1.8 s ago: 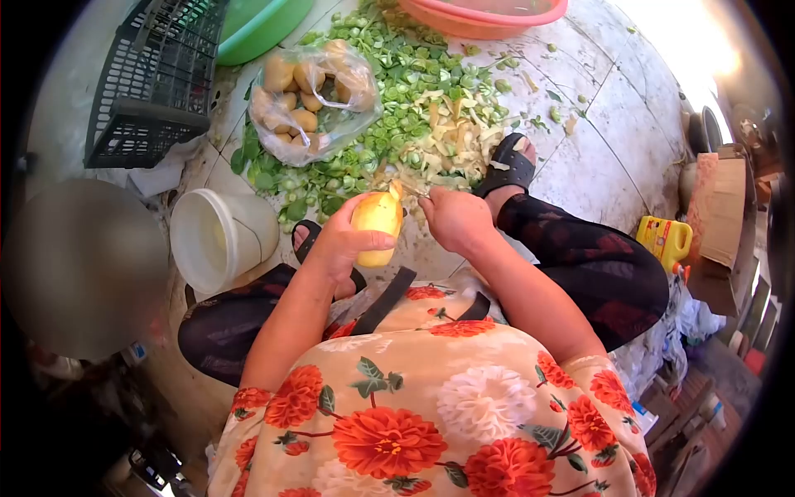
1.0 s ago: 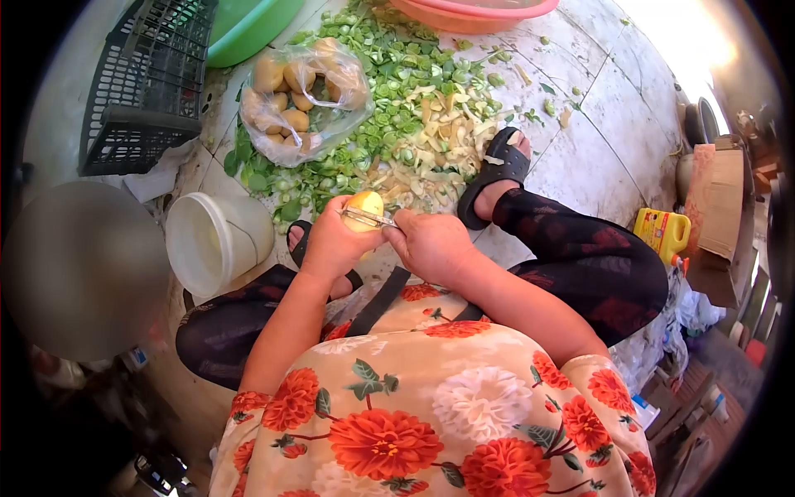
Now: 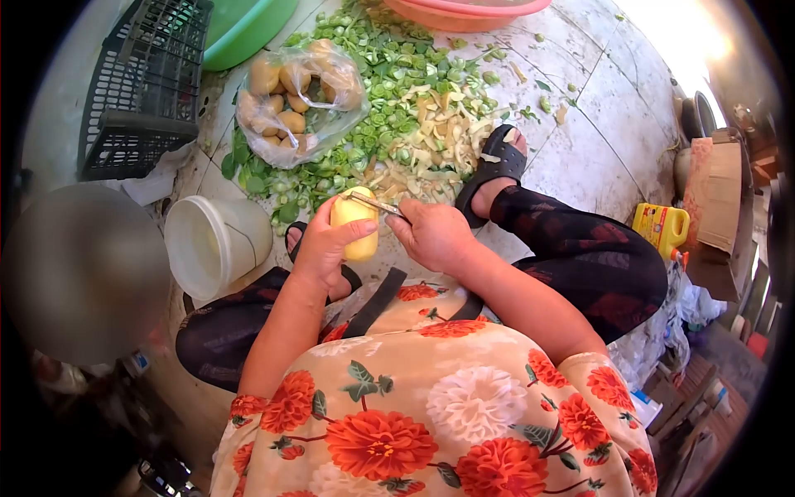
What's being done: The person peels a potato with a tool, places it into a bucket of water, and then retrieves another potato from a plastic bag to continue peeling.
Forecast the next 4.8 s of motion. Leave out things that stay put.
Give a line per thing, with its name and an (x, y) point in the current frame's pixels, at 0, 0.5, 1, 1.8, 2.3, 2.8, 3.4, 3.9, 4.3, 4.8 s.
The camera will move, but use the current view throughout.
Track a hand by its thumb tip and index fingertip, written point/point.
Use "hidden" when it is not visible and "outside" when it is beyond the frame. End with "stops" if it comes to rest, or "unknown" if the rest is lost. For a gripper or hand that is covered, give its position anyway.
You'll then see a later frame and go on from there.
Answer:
metal vegetable peeler: (376, 204) (378, 198) (371, 200) (371, 210) (373, 206) (392, 196) (403, 187) (403, 190) (368, 210) (371, 210)
left hand: (371, 222)/(358, 196) (350, 218)/(360, 194) (345, 212)/(360, 190) (366, 223)/(363, 194) (354, 228)/(364, 197) (361, 232)/(368, 204) (373, 234)/(373, 207) (359, 233)/(371, 203) (350, 218)/(359, 193) (336, 211)/(351, 192)
right hand: (394, 222)/(410, 221) (397, 215)/(412, 220) (388, 221)/(406, 219) (388, 225)/(407, 224) (389, 221)/(407, 224) (399, 213)/(415, 215) (406, 205)/(423, 209) (407, 206)/(420, 208) (387, 225)/(406, 226) (389, 222)/(407, 223)

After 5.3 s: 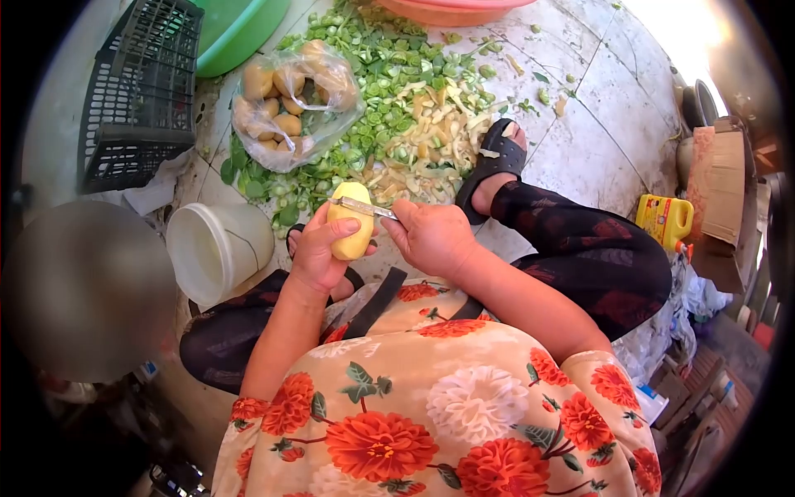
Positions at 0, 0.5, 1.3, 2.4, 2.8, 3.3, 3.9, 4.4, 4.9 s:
peeled yellow potato: (350, 221) (351, 228) (352, 223) (347, 216) (360, 226) (358, 224) (361, 225) (359, 230) (228, 210)
metal vegetable peeler: (366, 207) (375, 200) (379, 188) (392, 186) (402, 199) (395, 200) (397, 194) (397, 200) (398, 173)
left hand: (352, 222)/(358, 197) (360, 228)/(358, 202) (367, 233)/(360, 192) (358, 235)/(334, 195) (376, 242)/(351, 200) (374, 241)/(349, 202) (378, 246)/(355, 206) (376, 251)/(353, 206) (241, 238)/(223, 202)
right hand: (385, 225)/(404, 225) (393, 214)/(413, 214) (395, 204)/(413, 208) (401, 203)/(416, 208) (403, 208)/(417, 212) (399, 214)/(415, 217) (407, 209)/(422, 214) (405, 214)/(421, 217) (404, 197)/(417, 203)

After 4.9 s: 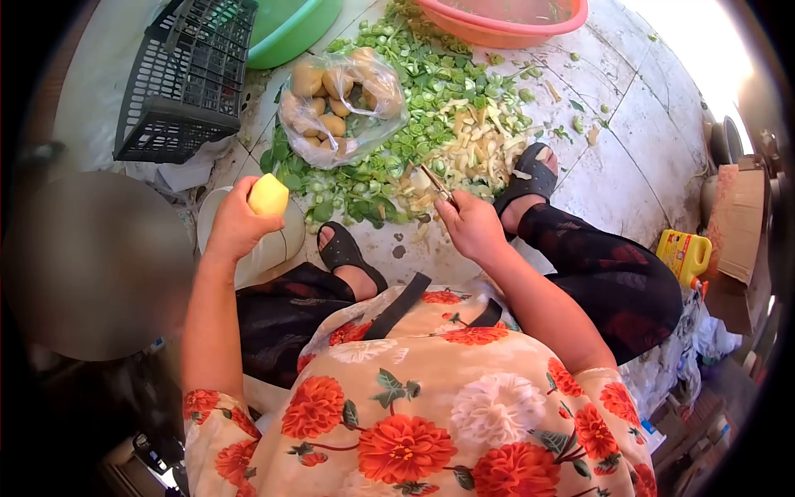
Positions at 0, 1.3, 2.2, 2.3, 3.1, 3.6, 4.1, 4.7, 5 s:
peeled yellow potato: (268, 196) (245, 243) (245, 243) (245, 243) (245, 243) hidden hidden hidden hidden
metal vegetable peeler: (436, 183) (441, 170) (437, 180) (437, 180) (422, 170) (430, 176) (405, 207) (437, 199) (400, 227)
oblong brown-skinned potato: hidden hidden (348, 150) (349, 147) (310, 145) (342, 211) (370, 229) (394, 238) (388, 225)
left hand: (281, 222)/(268, 187) (334, 150)/(339, 141) (342, 160)/(328, 143) (344, 159)/(334, 140) (311, 159)/(294, 134) (320, 207)/(341, 183) (369, 234)/(383, 199) (388, 257)/(405, 213) (397, 236)/(389, 197)
right hand: (440, 205)/(451, 213) (442, 192)/(453, 202) (435, 197)/(445, 204) (434, 198)/(445, 204) (427, 191)/(436, 202) (438, 197)/(451, 204) (419, 230)/(432, 230) (448, 212)/(457, 218) (419, 237)/(439, 240)

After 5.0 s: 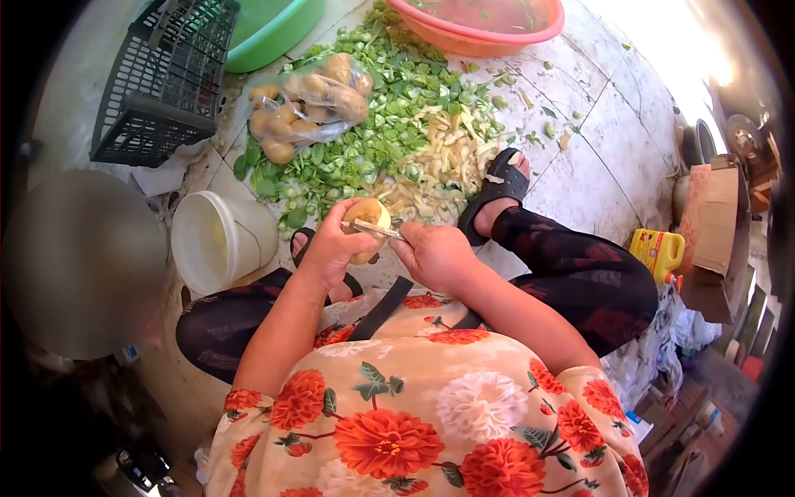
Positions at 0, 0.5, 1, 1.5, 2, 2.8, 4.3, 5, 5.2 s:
metal vegetable peeler: (378, 230) (377, 233) (376, 231) (373, 231) (390, 207) (425, 203) (414, 187) (375, 227) (421, 202)
left hand: (375, 238)/(366, 200) (381, 244)/(367, 202) (386, 246)/(370, 212) (384, 249)/(367, 214) (359, 229)/(363, 197) (380, 245)/(377, 203) (376, 251)/(380, 207) (364, 238)/(373, 199) (379, 256)/(386, 207)
right hand: (397, 239)/(416, 242) (397, 246)/(410, 249) (396, 245)/(409, 249) (395, 243)/(408, 245) (402, 226)/(418, 231) (423, 213)/(436, 221) (423, 205)/(433, 215) (391, 240)/(407, 242) (425, 209)/(435, 218)

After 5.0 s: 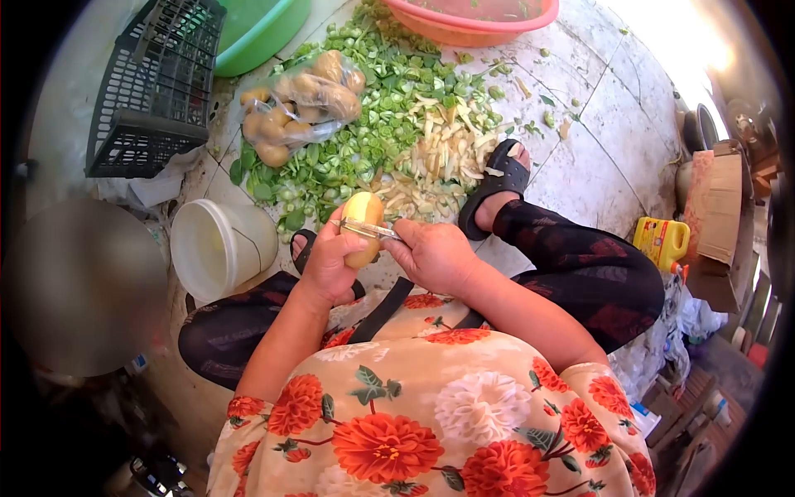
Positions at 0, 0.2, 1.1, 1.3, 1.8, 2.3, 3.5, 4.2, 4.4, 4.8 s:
metal vegetable peeler: (370, 230) (418, 201) (387, 212) (416, 223) (400, 212) (371, 234) (436, 186) (434, 192) (405, 195) (397, 203)
oblong brown-skinned potato: (361, 227) (371, 240) (366, 230) (364, 237) (368, 239) (362, 229) (365, 240) (369, 245) (360, 233) (366, 243)
left hand: (359, 242)/(367, 201) (376, 260)/(381, 209) (364, 254)/(354, 204) (368, 259)/(358, 208) (369, 273)/(362, 206) (369, 245)/(362, 193) (377, 255)/(369, 209) (379, 261)/(373, 214) (372, 248)/(363, 204) (376, 254)/(373, 215)
right hand: (387, 243)/(405, 244) (422, 208)/(433, 217) (404, 231)/(415, 237) (422, 231)/(433, 235) (408, 227)/(422, 234) (391, 249)/(403, 253) (437, 193)/(449, 203) (435, 202)/(447, 212) (415, 210)/(429, 220) (411, 217)/(426, 223)

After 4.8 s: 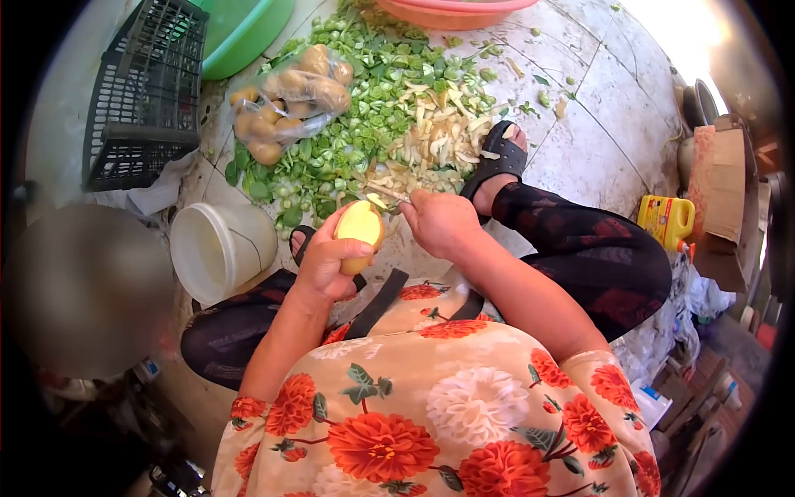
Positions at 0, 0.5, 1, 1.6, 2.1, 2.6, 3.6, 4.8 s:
metal vegetable peeler: (389, 193) (373, 204) (378, 195) (399, 185) (401, 181) (398, 180) (390, 187) (381, 200)
oblong brown-skinned potato: (358, 235) (351, 220) stops
left hand: (369, 245)/(365, 206) (356, 231)/(357, 193) (351, 229)/(358, 196) (337, 227)/(370, 201) (341, 223)/(373, 203) (349, 228)/(365, 202) (357, 238)/(362, 200) (371, 235)/(351, 194)
right hand: (404, 205)/(420, 211) (387, 221)/(404, 224) (392, 217)/(409, 221) (406, 201)/(421, 209) (408, 199)/(421, 204) (406, 201)/(421, 207) (404, 204)/(424, 210) (399, 217)/(417, 218)

